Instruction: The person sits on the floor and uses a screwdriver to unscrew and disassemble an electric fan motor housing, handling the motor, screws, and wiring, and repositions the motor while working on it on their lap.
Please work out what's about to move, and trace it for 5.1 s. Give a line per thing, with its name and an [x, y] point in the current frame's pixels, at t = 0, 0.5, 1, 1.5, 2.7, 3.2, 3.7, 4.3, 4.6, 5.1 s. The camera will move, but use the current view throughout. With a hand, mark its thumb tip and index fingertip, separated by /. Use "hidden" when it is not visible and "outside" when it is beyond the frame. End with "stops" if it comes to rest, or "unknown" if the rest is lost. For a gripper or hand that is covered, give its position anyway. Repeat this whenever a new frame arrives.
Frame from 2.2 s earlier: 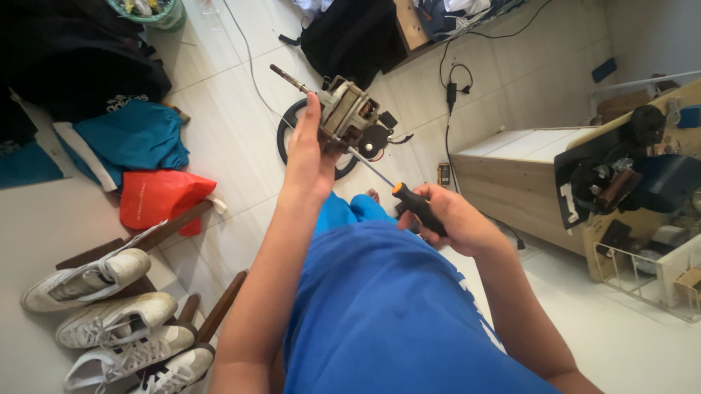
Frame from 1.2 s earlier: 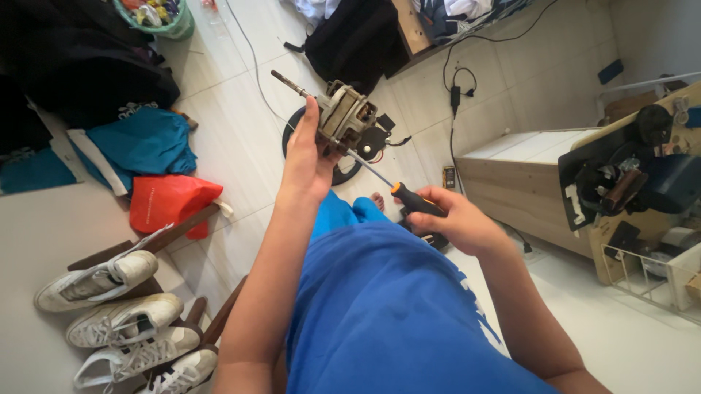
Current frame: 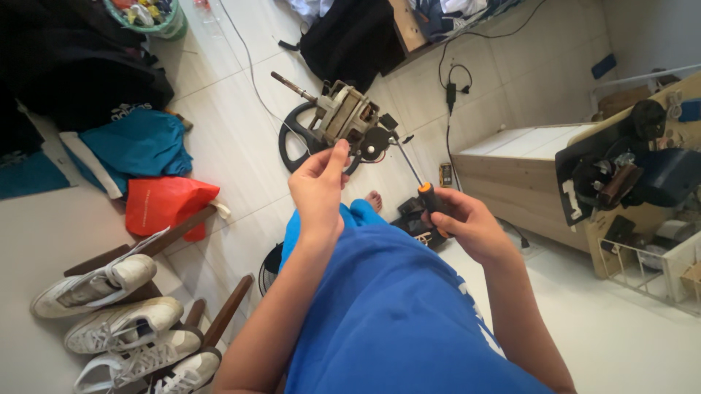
metal electric fan motor: [347, 119] [344, 123] [338, 120] [349, 131] [361, 134] stops
black and orange screwdriver: [426, 192] [425, 191] [334, 208] [284, 141] [312, 139] [312, 138] [312, 140] [308, 138] stops
left hand: [341, 144]/[346, 149] [335, 150]/[338, 157] [316, 195]/[336, 192] [318, 115]/[316, 87] [354, 130]/[357, 107] [352, 134]/[356, 109] [355, 136]/[359, 112] [350, 130]/[355, 110] stops
right hand: [425, 212]/[418, 184] [428, 213]/[421, 186] [354, 237]/[350, 207] [353, 158]/[339, 165] [356, 157]/[363, 152] [355, 162]/[363, 159] [363, 164]/[366, 158] [352, 157]/[355, 153] [354, 151]/[357, 149] [352, 151]/[360, 147]

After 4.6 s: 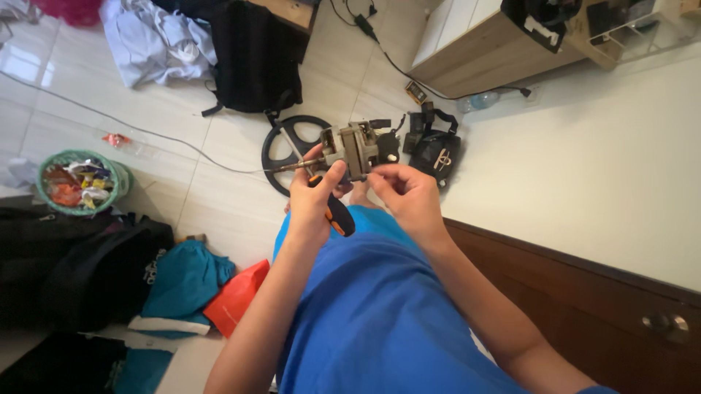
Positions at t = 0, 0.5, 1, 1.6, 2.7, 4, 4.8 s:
black and orange screwdriver: [318, 184] [317, 182] [315, 181] [315, 180] [315, 181] stops
right hand: [362, 166]/[361, 161] [361, 167]/[362, 157] [362, 163]/[361, 164] [367, 160]/[364, 157] [362, 162]/[362, 157] [353, 166]/[351, 152] [356, 162]/[359, 141]

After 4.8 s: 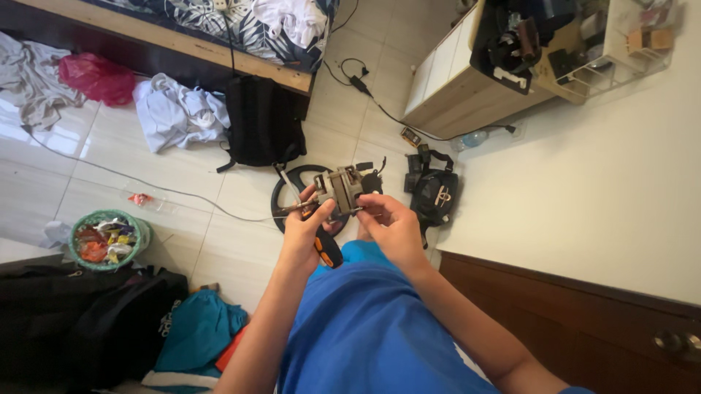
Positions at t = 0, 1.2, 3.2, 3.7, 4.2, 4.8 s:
metal electric fan motor: [344, 190] [346, 192] hidden hidden hidden [324, 202]
black and orange screwdriver: [310, 219] [311, 218] hidden hidden hidden [310, 246]
long metal screw: [357, 209] [362, 209] [539, 77] [538, 74] hidden hidden
right hand: [348, 201]/[350, 183] [365, 197]/[367, 190] [541, 62]/[544, 61] [540, 58]/[546, 59] [566, 61]/[574, 58] [400, 195]/[392, 193]

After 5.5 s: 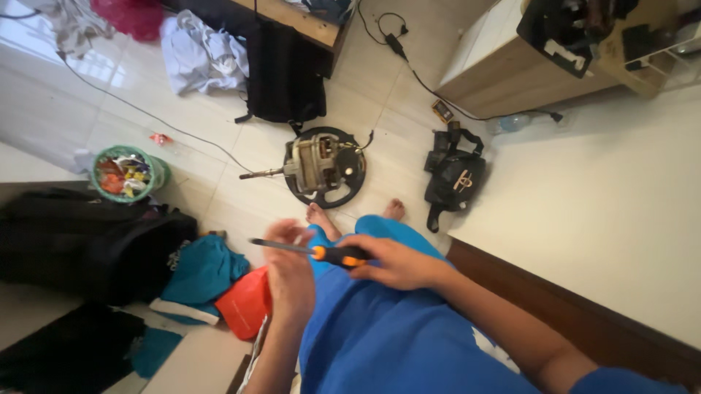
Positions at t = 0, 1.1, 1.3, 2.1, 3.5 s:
metal electric fan motor: [318, 164] [306, 168] [313, 168] [341, 188] [325, 191]
black and orange screwdriver: [322, 254] [404, 221] [426, 184] [303, 145] [449, 156]
left hand: [270, 233]/[277, 209] [283, 170]/[297, 163] [292, 173]/[303, 164] [347, 204]/[323, 195] [316, 203]/[303, 190]
right hand: [349, 276]/[334, 244] [406, 245]/[398, 215] [394, 194]/[397, 188] [334, 187]/[339, 170] [433, 186]/[438, 173]

